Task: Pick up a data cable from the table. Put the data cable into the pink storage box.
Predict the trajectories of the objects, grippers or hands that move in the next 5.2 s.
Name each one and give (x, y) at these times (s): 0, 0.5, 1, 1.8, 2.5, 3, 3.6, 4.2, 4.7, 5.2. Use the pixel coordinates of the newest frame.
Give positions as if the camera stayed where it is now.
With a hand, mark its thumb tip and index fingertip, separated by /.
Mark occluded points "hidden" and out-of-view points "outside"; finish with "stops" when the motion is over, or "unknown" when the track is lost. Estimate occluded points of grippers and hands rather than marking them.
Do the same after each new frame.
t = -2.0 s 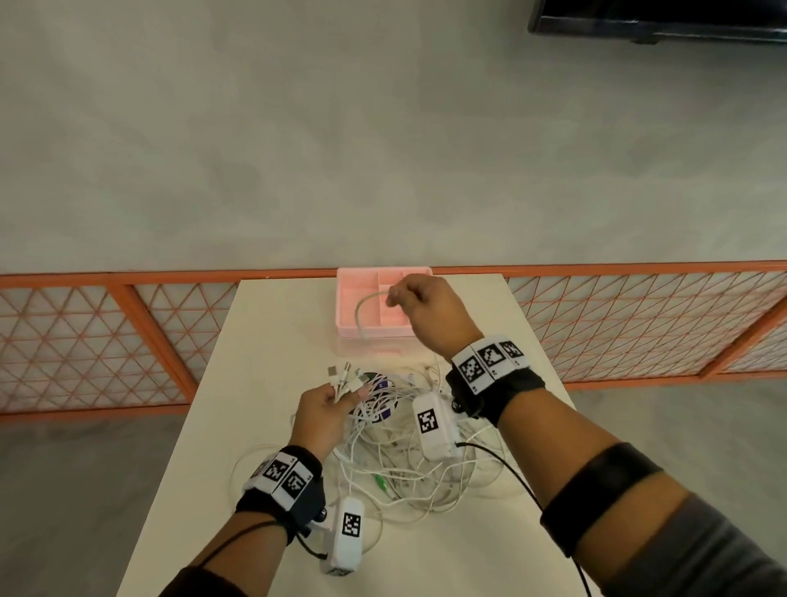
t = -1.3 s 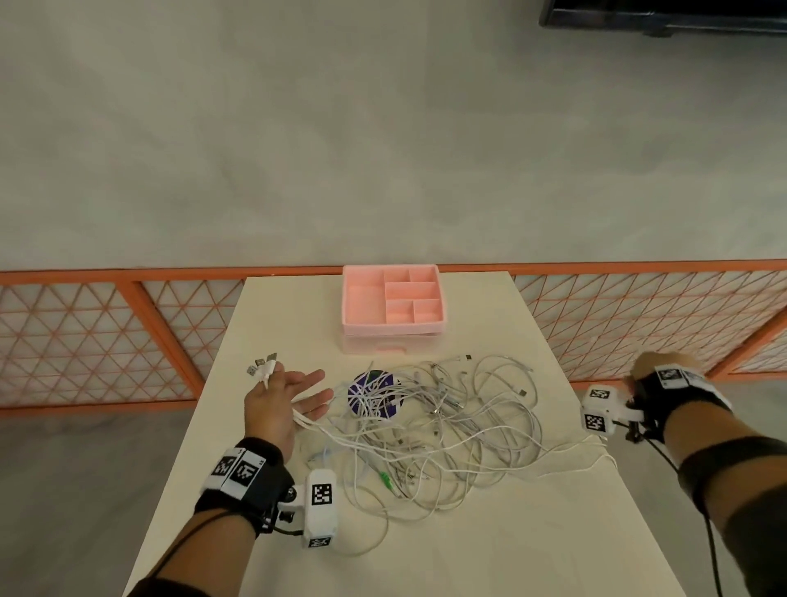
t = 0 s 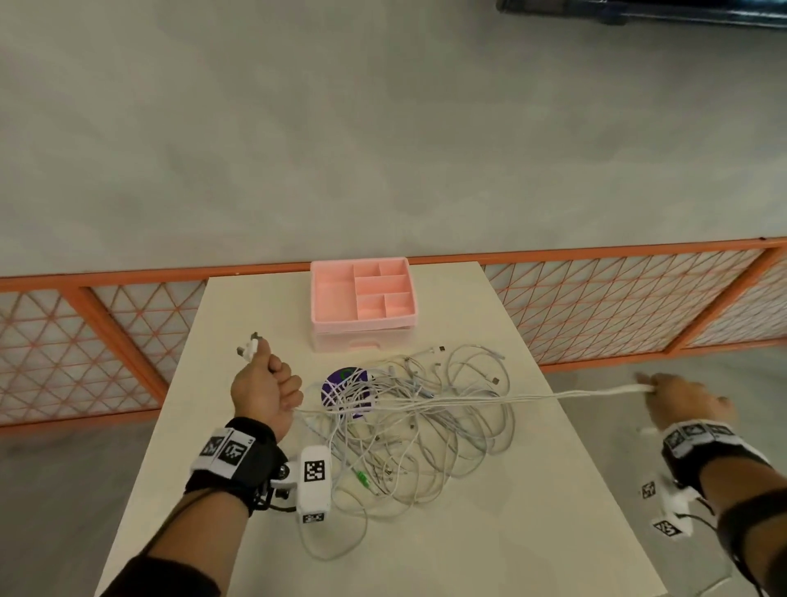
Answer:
bunch of white data cables: (369, 407) (346, 452) (373, 457) (368, 450) (373, 462) (346, 464) (361, 450) (346, 428) (355, 438) (369, 431)
left hand: (262, 339)/(274, 369) (354, 374)/(347, 406) (371, 412)/(377, 417) (364, 401)/(377, 409) (317, 408)/(321, 409) (333, 415)/(333, 414) (336, 398)/(341, 405) (317, 396)/(324, 395) (333, 381)/(340, 387) (370, 401)/(382, 412)
right hand: (647, 380)/(647, 394) (584, 450)/(582, 426) (349, 381)/(349, 382) (361, 390)/(380, 350) (441, 467)/(460, 481) (424, 441)/(406, 427) (370, 396)/(370, 376) (367, 440)/(369, 442) (384, 443)/(389, 446) (377, 368)/(353, 377)

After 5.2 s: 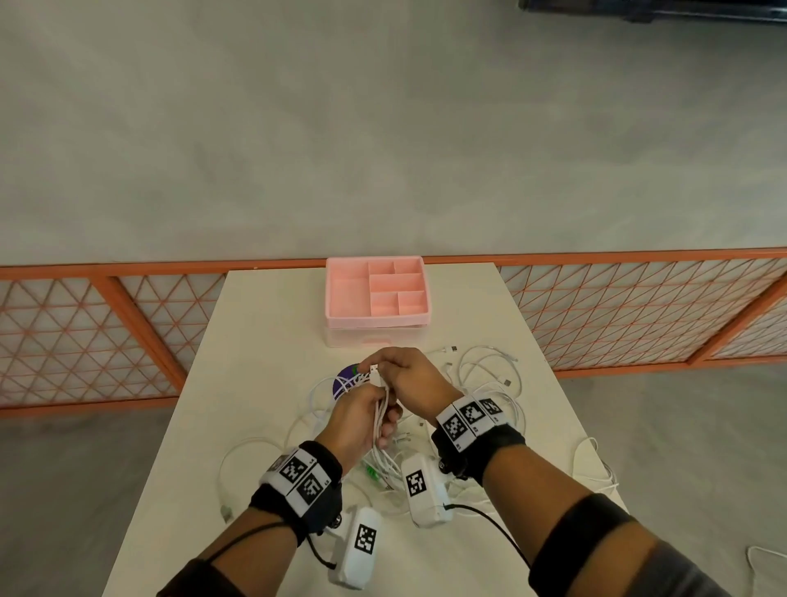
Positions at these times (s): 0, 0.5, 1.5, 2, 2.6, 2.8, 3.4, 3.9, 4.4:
bunch of white data cables: (378, 425) (375, 436) (357, 440) (362, 440) (350, 448) (361, 444) (353, 456) (375, 447) (365, 402)
white data cable: hidden hidden (413, 330) (388, 385) (462, 320) (475, 322) (516, 328) hidden hidden
left hand: (380, 396)/(391, 406) (371, 367)/(376, 386) (364, 377)/(373, 385) (378, 380)/(379, 387) (362, 386)/(361, 394) (378, 382)/(377, 390) (354, 380)/(364, 394) (370, 367)/(376, 387) (299, 318)/(313, 334)
right hand: (388, 364)/(364, 371) (389, 354)/(378, 362) (428, 327)/(435, 311) (385, 386)/(394, 404) (476, 321)/(482, 310) (402, 373)/(402, 355) (532, 335)/(522, 340) (564, 417)/(571, 425) (423, 442)/(445, 467)

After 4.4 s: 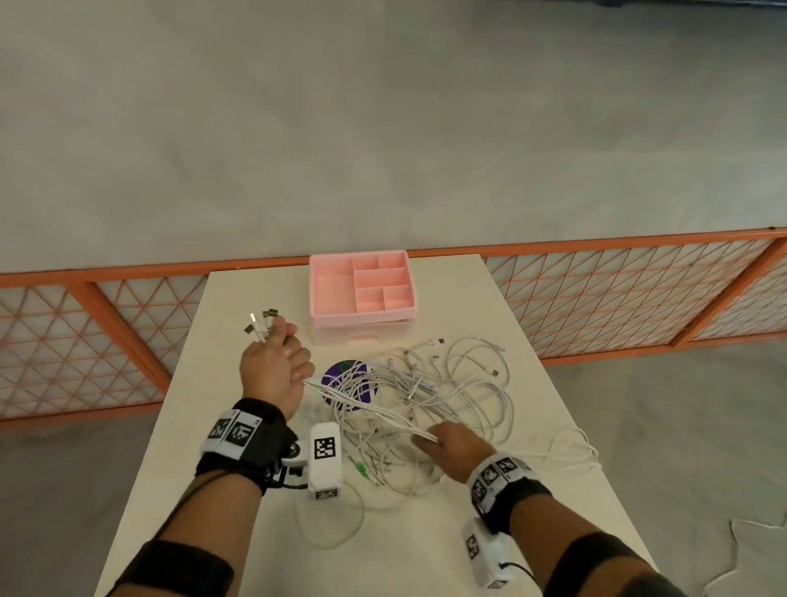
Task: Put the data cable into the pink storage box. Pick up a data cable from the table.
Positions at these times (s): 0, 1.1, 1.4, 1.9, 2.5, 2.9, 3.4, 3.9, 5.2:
bunch of white data cables: (350, 400) (361, 497) (350, 480) (347, 464) (332, 473) (345, 465) (345, 454) (343, 447) (337, 426)
white data cable: hidden hidden hidden hidden hidden hidden (412, 362) (406, 314) (327, 392)
left hand: (279, 318)/(294, 333) (344, 404)/(345, 426) (365, 403)/(365, 426) (353, 425)/(359, 428) (345, 447)/(342, 464) (348, 408)/(349, 425) (338, 395)/(346, 408) (329, 387)/(336, 398) (316, 369)/(330, 381)
right hand: (411, 437)/(434, 461) (550, 481)/(549, 461) (406, 390)/(407, 395) (338, 394)/(348, 406) (351, 403)/(351, 416) (371, 368)/(378, 386) (424, 370)/(422, 362) (428, 319)/(419, 314) (338, 388)/(322, 385)

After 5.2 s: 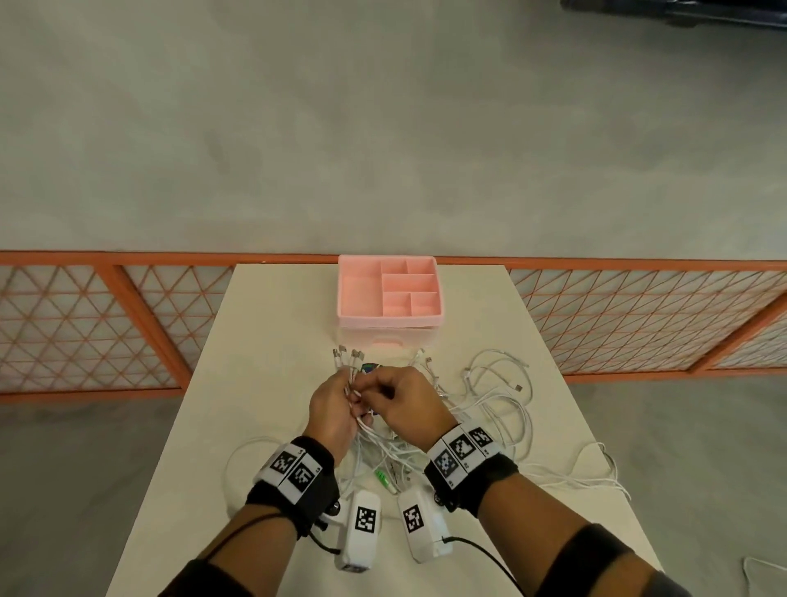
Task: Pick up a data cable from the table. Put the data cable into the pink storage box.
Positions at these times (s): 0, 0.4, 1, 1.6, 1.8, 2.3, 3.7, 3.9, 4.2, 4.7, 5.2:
bunch of white data cables: (366, 431) (364, 426) (362, 434) (371, 426) (374, 429) (373, 430) (371, 441) (369, 441) (370, 445) (360, 434) (380, 403)
white data cable: (359, 396) (364, 407) (401, 386) (384, 354) (412, 313) hidden (437, 318) (494, 287) (554, 371) hidden hidden
left hand: (347, 371)/(362, 385) (340, 369)/(349, 379) (356, 367)/(354, 389) (365, 358)/(379, 364) (367, 369)/(380, 378) (366, 366)/(372, 382) (378, 368)/(384, 380) (368, 368)/(378, 385) (351, 370)/(358, 390) (315, 363)/(325, 381) (348, 328)/(358, 348)
right hand: (371, 393)/(355, 388) (374, 413)/(365, 403) (401, 374)/(393, 366) (393, 345)/(381, 362) (429, 311)/(412, 317) (377, 377)/(384, 396) (448, 312)/(441, 330) (506, 293)/(492, 297) (619, 332)/(617, 331) (618, 420)/(621, 425) (370, 424)/(383, 431)

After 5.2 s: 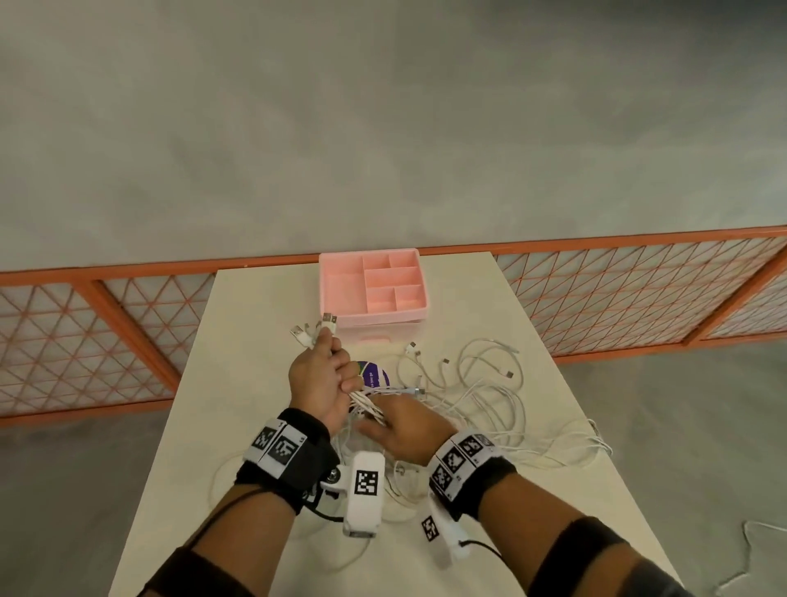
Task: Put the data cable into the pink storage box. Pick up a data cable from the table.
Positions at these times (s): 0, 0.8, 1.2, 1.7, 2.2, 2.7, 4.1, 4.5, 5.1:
bunch of white data cables: (363, 404) (409, 439) (370, 481) (382, 461) (383, 465) (380, 459) (380, 473) (365, 455) (361, 448)
white data cable: hidden hidden hidden hidden hidden hidden (441, 373) (440, 373) (428, 317)
left hand: (326, 330)/(336, 350) (333, 371)/(339, 392) (360, 393)/(361, 417) (390, 400)/(384, 418) (399, 422)/(394, 433) (389, 410)/(398, 412) (343, 402)/(350, 410) (345, 396)/(350, 401) (346, 393)/(349, 398)
right hand: (354, 426)/(368, 431) (586, 376)/(601, 410) (551, 494)/(564, 462) (363, 366)/(362, 381) (394, 384)/(376, 383) (375, 377)/(383, 348) (534, 487)/(545, 457) (444, 382)/(435, 381) (435, 335)/(439, 321)

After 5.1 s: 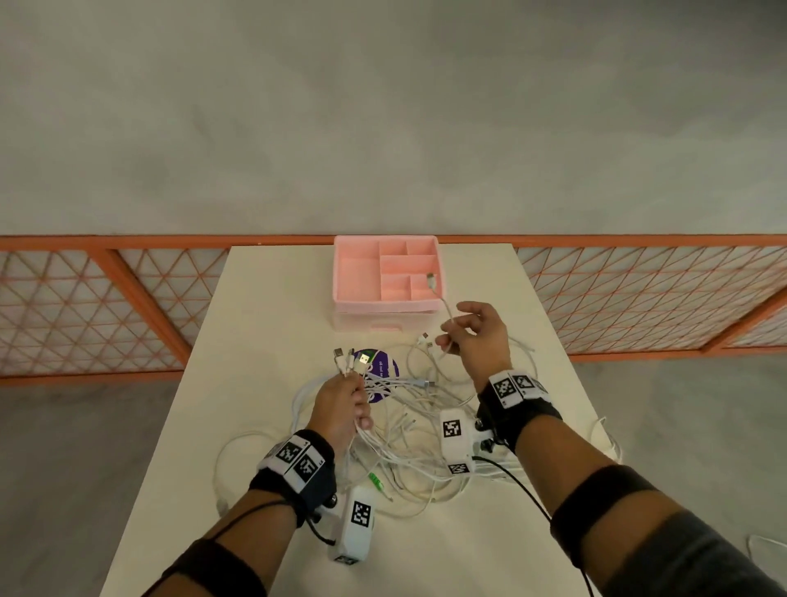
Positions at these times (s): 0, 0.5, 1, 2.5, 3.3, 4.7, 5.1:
bunch of white data cables: (369, 439) (374, 423) (374, 426) (378, 437) (376, 434) (373, 446) (383, 432)
white data cable: (448, 310) (377, 381) (374, 404) (407, 382) (399, 371) (499, 257) (483, 279)
left hand: (356, 382)/(359, 388) (355, 364)/(366, 376) (354, 362)/(365, 381) (387, 371)/(390, 378) (385, 368)/(390, 374) (382, 379)/(389, 385) (397, 364)/(402, 374)
right hand: (453, 329)/(457, 314) (386, 391)/(379, 377) (380, 417)/(379, 408) (408, 380)/(413, 396) (399, 369)/(407, 385) (532, 220)/(530, 228) (455, 304)/(458, 295)

